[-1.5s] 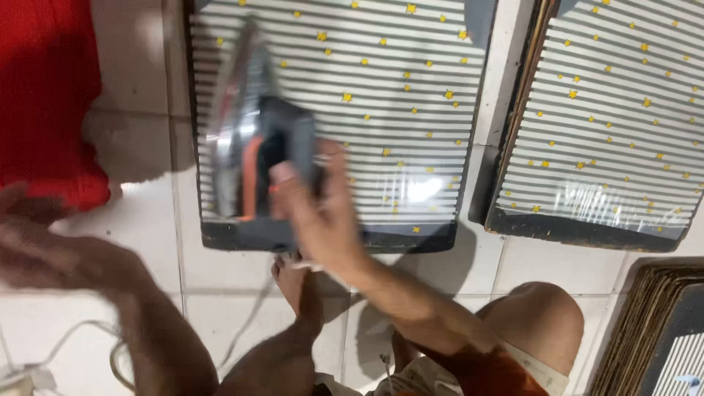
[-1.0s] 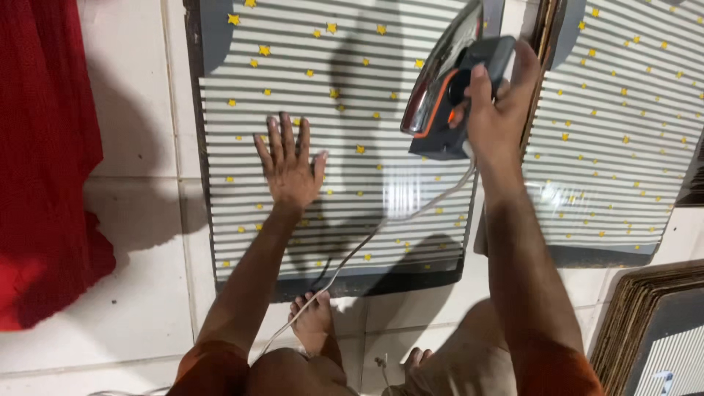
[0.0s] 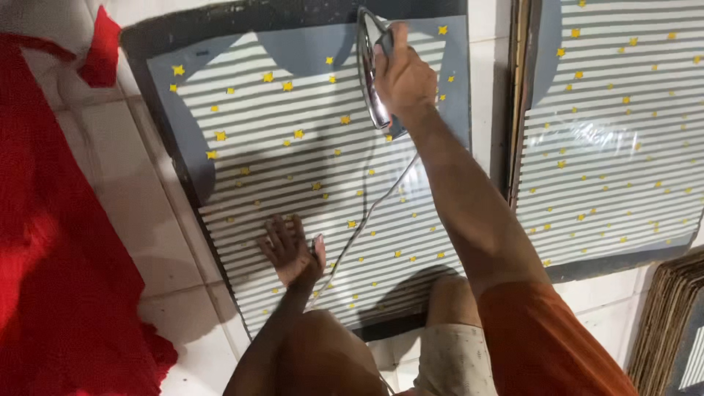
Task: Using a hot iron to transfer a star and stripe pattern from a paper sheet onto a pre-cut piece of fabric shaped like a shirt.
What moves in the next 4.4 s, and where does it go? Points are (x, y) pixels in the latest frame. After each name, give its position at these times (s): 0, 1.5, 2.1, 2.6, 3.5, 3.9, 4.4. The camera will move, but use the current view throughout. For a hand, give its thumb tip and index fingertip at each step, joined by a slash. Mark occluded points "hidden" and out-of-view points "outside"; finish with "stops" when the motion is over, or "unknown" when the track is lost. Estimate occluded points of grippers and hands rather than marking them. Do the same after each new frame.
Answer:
grey and orange electric iron: (382, 73) (431, 115) (429, 116) (428, 118) (353, 125) stops
left hand: (319, 235)/(295, 215) (323, 235)/(293, 215) (322, 235)/(293, 215) (297, 233)/(273, 215) (280, 219)/(246, 204) stops
right hand: (379, 45)/(392, 36) (430, 97)/(442, 92) (433, 99)/(449, 86) (433, 99)/(448, 89) (348, 108)/(359, 100) stops

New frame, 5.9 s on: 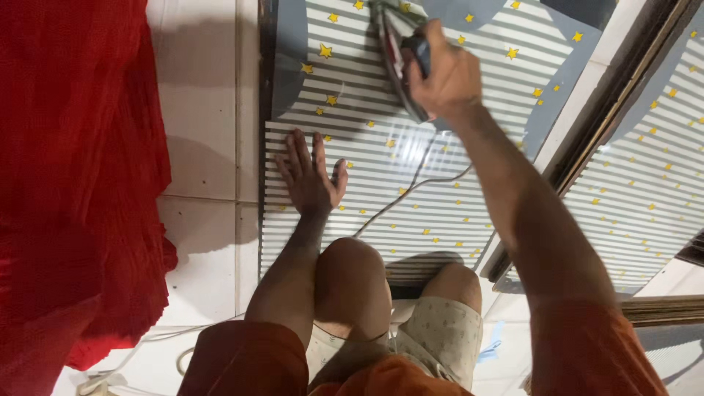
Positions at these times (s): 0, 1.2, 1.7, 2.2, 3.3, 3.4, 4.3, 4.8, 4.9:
grey and orange electric iron: (405, 61) (345, 68) (345, 70) (352, 59) (374, 59) stops
right hand: (411, 58)/(421, 38) (337, 70)/(355, 67) (338, 68)/(354, 65) (344, 48)/(365, 49) (364, 39)/(386, 36) (365, 39)/(386, 36) (364, 38)/(386, 37) stops

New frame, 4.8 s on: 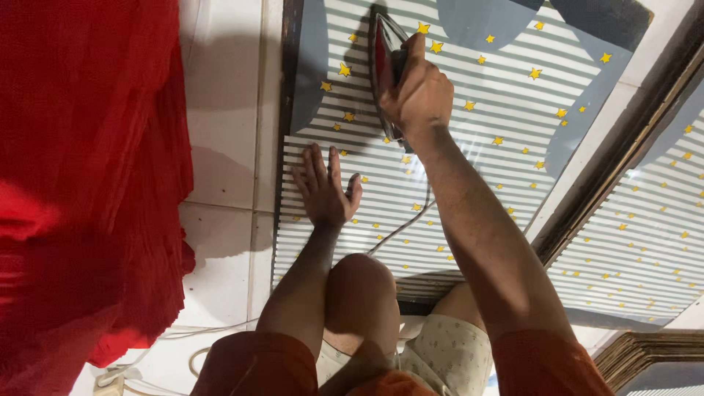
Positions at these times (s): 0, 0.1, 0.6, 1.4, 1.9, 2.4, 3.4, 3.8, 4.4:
grey and orange electric iron: (393, 77) (392, 79) (355, 111) (345, 127) (330, 123) (329, 124) (383, 136) (397, 137) (400, 137)
left hand: (358, 176)/(332, 149) (358, 176)/(333, 149) (348, 179)/(331, 150) (313, 196)/(303, 168) (293, 190)/(281, 167) (289, 166)/(280, 138) (297, 143)/(290, 118) stops
right hand: (384, 58)/(406, 59) (384, 57)/(405, 59) (340, 93)/(363, 90) (328, 103)/(347, 100) (323, 98)/(342, 95) (322, 98)/(340, 95) (382, 122)/(393, 110) (397, 122)/(412, 114) (397, 122)/(413, 114)

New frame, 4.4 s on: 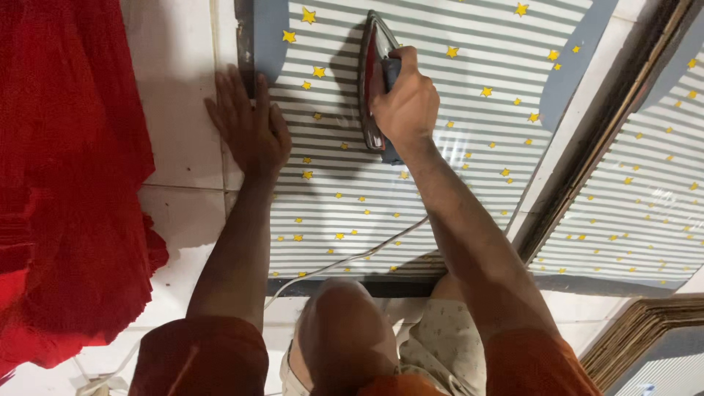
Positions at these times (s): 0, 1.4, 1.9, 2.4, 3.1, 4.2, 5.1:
grey and orange electric iron: (383, 88) (421, 87) (457, 92) (461, 89) (490, 78) (504, 111) (549, 136)
left hand: (273, 106)/(262, 73) (273, 102)/(265, 71) (274, 102)/(265, 71) (274, 108)/(261, 79) (421, 118)/(410, 77) (413, 118)/(404, 78) (421, 120)/(409, 78)
right hand: (378, 69)/(396, 61) (425, 66)/(440, 61) (464, 69)/(476, 66) (461, 69)/(476, 65) (482, 74)/(491, 68) (508, 93)/(522, 92) (554, 121)/(563, 122)

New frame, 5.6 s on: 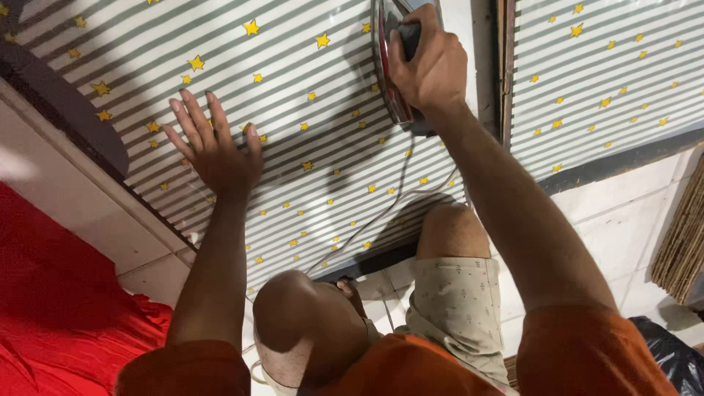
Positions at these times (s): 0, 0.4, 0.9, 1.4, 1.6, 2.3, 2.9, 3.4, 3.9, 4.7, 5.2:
grey and orange electric iron: (404, 59) (402, 69) (372, 113) (369, 116) (372, 118) (334, 151) (304, 155) (303, 156) (261, 159) (229, 142) (204, 165)
left hand: (249, 125)/(209, 92) (246, 127)/(208, 96) (251, 128)/(210, 97) (236, 152)/(202, 128) (261, 219)/(232, 203) (261, 241)/(228, 231) (264, 240)/(232, 227) (263, 239)/(231, 227) (261, 243)/(230, 230) (269, 239)/(236, 225) (261, 243)/(228, 231)
right hand: (395, 34)/(410, 28) (400, 39)/(413, 33) (366, 111)/(378, 104) (363, 108)/(374, 103) (363, 107)/(375, 100) (333, 126)/(341, 119) (301, 132)/(314, 126) (304, 131)/(313, 125) (249, 149)/(254, 133) (222, 143)/(227, 123) (208, 168)/(195, 144)

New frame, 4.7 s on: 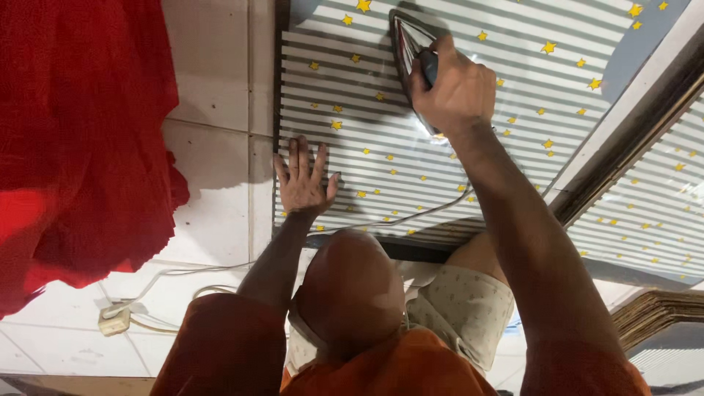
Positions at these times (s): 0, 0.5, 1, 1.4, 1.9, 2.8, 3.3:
grey and orange electric iron: (422, 70) (403, 76) (353, 46) (353, 41) (349, 72) (309, 89) (317, 86)
left hand: (337, 176)/(322, 145) (338, 176)/(322, 145) (333, 174)/(319, 144) (334, 175)/(319, 143) (332, 178)/(310, 147) stops
right hand: (416, 67)/(438, 54) (405, 80)/(416, 52) (343, 48)/(360, 24) (342, 47)/(358, 25) (340, 60)/(351, 32) (299, 99)/(312, 83) (304, 106)/(315, 80)

